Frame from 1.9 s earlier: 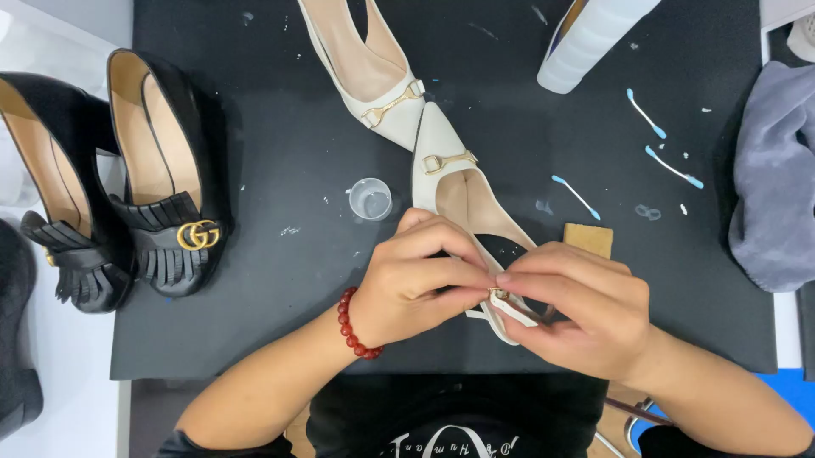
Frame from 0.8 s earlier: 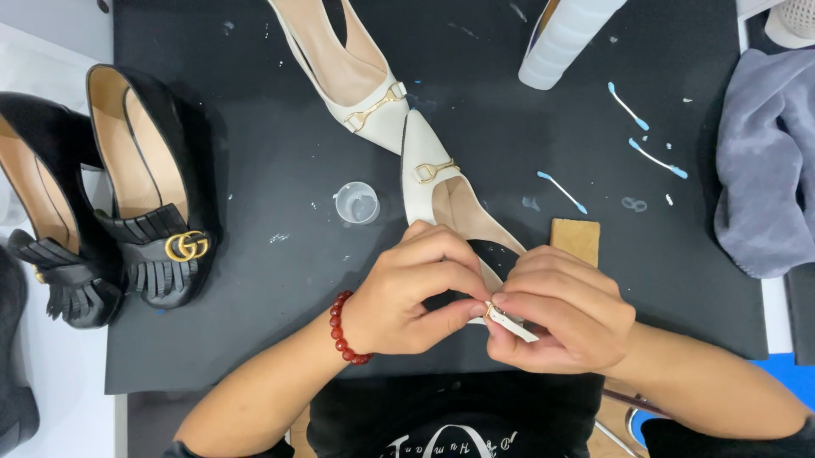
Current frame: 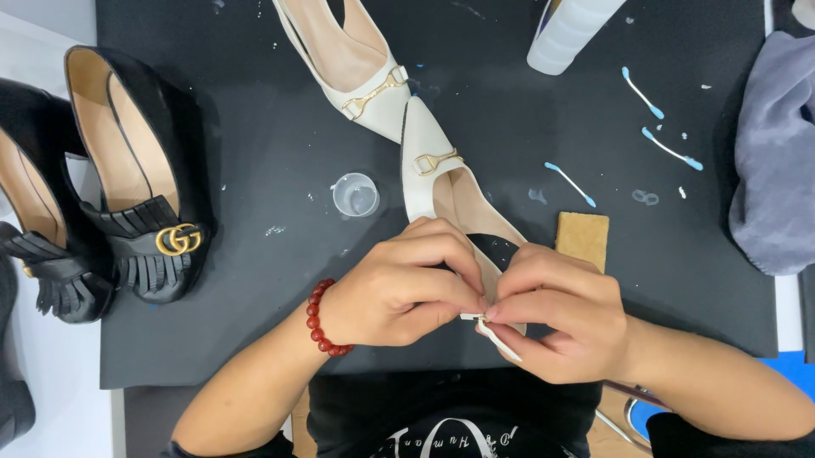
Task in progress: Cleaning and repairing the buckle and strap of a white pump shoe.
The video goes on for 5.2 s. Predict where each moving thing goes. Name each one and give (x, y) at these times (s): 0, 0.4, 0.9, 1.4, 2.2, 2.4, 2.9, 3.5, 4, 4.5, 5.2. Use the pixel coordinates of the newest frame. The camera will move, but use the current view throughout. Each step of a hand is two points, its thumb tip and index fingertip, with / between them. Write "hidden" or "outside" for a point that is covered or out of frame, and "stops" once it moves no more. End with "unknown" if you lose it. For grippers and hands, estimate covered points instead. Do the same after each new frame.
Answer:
white slingback pump with gold buckle: (455, 210) (450, 209) (450, 214) (450, 218) (435, 285) (426, 454) outside outside outside outside outside
left hand: (460, 312)/(476, 309) (471, 310)/(475, 302) (472, 315)/(479, 307) (470, 316)/(480, 311) (476, 342)/(481, 333) outside outside outside outside outside outside
right hand: (480, 321)/(495, 311) (483, 319)/(490, 315) (486, 327)/(494, 313) (485, 328)/(498, 324) (471, 338)/(495, 337) (474, 454)/(495, 457) outside outside outside outside outside

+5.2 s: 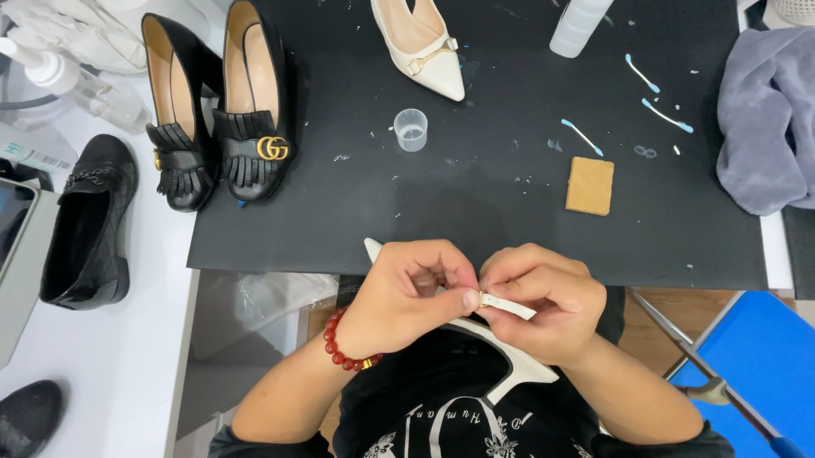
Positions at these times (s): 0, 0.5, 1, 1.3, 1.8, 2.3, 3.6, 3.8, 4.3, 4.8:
white slingback pump with gold buckle: (463, 326) (485, 348) (484, 342) (464, 315) (481, 307) (487, 319) (481, 303) (476, 291) (466, 295) (450, 229)
left hand: (471, 297)/(471, 292) (466, 305)/(468, 302) (461, 303)/(473, 302) (480, 308)/(479, 300) (484, 308)/(490, 311) (495, 299)/(499, 312) (496, 287)/(505, 282) (502, 289)/(505, 289) (479, 276)/(485, 272) (448, 208)/(453, 203)
right hand: (478, 307)/(497, 295) (474, 320)/(490, 304) (477, 320)/(491, 306) (477, 314)/(496, 306) (499, 319)/(509, 313) (507, 318)/(511, 304) (509, 294)/(523, 276) (512, 295)/(523, 258) (560, 282)/(568, 249) (590, 126)/(598, 106)

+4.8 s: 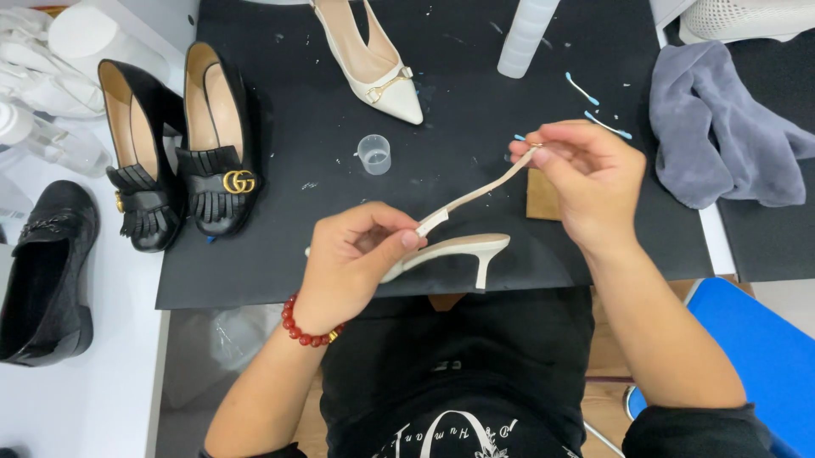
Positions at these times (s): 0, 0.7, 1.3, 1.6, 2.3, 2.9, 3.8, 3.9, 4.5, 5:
white slingback pump with gold buckle: (418, 257) (412, 250) (449, 230) (427, 237) (462, 245) (449, 234) (440, 198) (439, 205) stops
blue-tipped cotton swab: (521, 139) (521, 139) (521, 139) (521, 139) (531, 200) (542, 142) (481, 146) (481, 155) stops
left hand: (413, 237)/(418, 231) (459, 240)/(470, 218) (449, 200)/(458, 174) (401, 198)/(396, 168) (512, 208)/(513, 177) (472, 185)/(480, 154) (457, 176)/(466, 118) (456, 183)/(464, 128) (457, 188)/(464, 135) (457, 192)/(466, 136)
right hand: (541, 147)/(546, 128) (583, 114)/(600, 66) (602, 137)/(601, 133) (557, 138)/(564, 124) (525, 202)/(530, 194) (538, 147)/(540, 142) (482, 163)/(483, 148) (480, 166)/(481, 154) stops

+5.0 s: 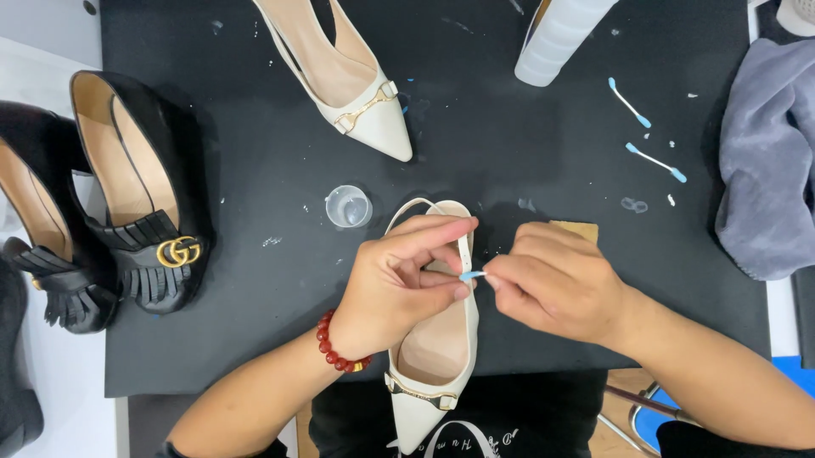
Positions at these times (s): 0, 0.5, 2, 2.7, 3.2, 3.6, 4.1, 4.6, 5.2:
blue-tipped cotton swab: (493, 272) (494, 289) (509, 273) (511, 267) (520, 255) (511, 269) (521, 259) (524, 269) (528, 249)
left hand: (461, 295)/(473, 223) (450, 275)/(468, 229) (473, 291)/(469, 218) (472, 286)/(472, 222) (474, 291)/(474, 223) (474, 293)/(475, 223) (471, 292)/(475, 224) (475, 293)/(479, 228) (478, 295)/(481, 223)
right hand: (499, 270)/(499, 263) (494, 287)/(495, 281) (509, 271)/(512, 263) (511, 267)/(513, 259) (523, 250)/(525, 247) (513, 263)/(516, 258) (525, 257)/(523, 248) (517, 267)/(525, 264) (523, 253)/(529, 252)

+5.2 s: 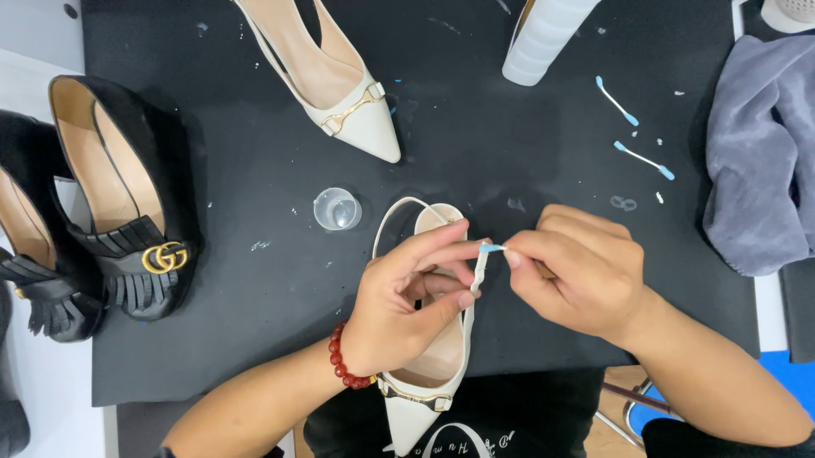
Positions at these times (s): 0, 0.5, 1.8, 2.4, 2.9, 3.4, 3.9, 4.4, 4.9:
white slingback pump with gold buckle: (430, 331) (430, 330) (439, 325) (413, 333) (436, 367) (434, 350) (439, 336) stops
blue-tipped cotton swab: (512, 249) (518, 255) (595, 234) (536, 338) (547, 389) (550, 380) (539, 358) (543, 359) (544, 364)
left hand: (465, 296)/(466, 223) (464, 297)/(459, 222) (484, 351)/(519, 333) (456, 363)/(465, 360) outside/(492, 396) (484, 369)/(512, 362) (496, 359)/(523, 353) stops
right hand: (508, 253)/(513, 252) (516, 251)/(518, 245) (578, 219)/(587, 216) (542, 324)/(533, 339) (546, 382)/(530, 385) (558, 376)/(560, 378) (546, 364)/(546, 359) (553, 368)/(560, 365) (553, 376)/(571, 370)

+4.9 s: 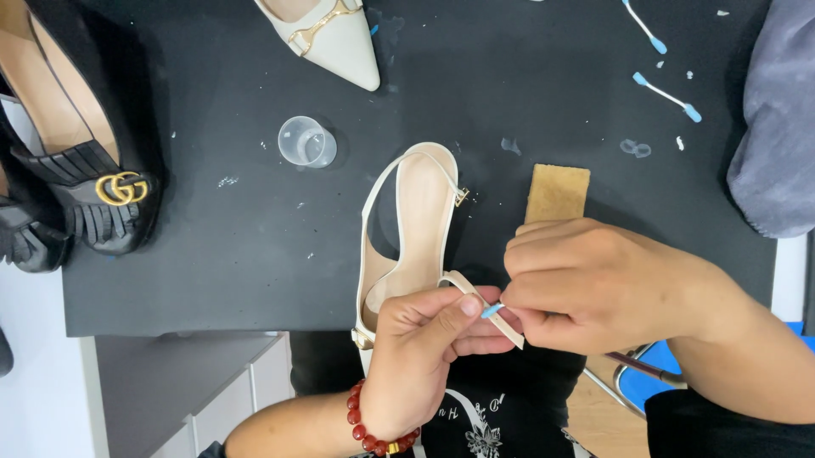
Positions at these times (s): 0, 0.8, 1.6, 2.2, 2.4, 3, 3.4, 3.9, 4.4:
blue-tipped cotton swab: (509, 303) (527, 317) (532, 314) (525, 304) (512, 295) (508, 291) (513, 295) (517, 298) (498, 271)
left hand: (469, 300)/(497, 299) (475, 299)/(501, 300) (476, 299)/(501, 297) (478, 300)/(504, 298) (473, 299)/(503, 300) (498, 323)/(508, 313) (508, 335)/(508, 277) (507, 337)/(504, 270) (516, 340)/(515, 278)
right hand: (518, 316)/(538, 310) (542, 321)/(552, 317) (553, 328)/(572, 324) (533, 306)/(538, 306) (522, 305)/(515, 306) (516, 301)/(511, 300) (526, 305)/(544, 304) (526, 292)/(546, 291) (506, 279)/(512, 274)

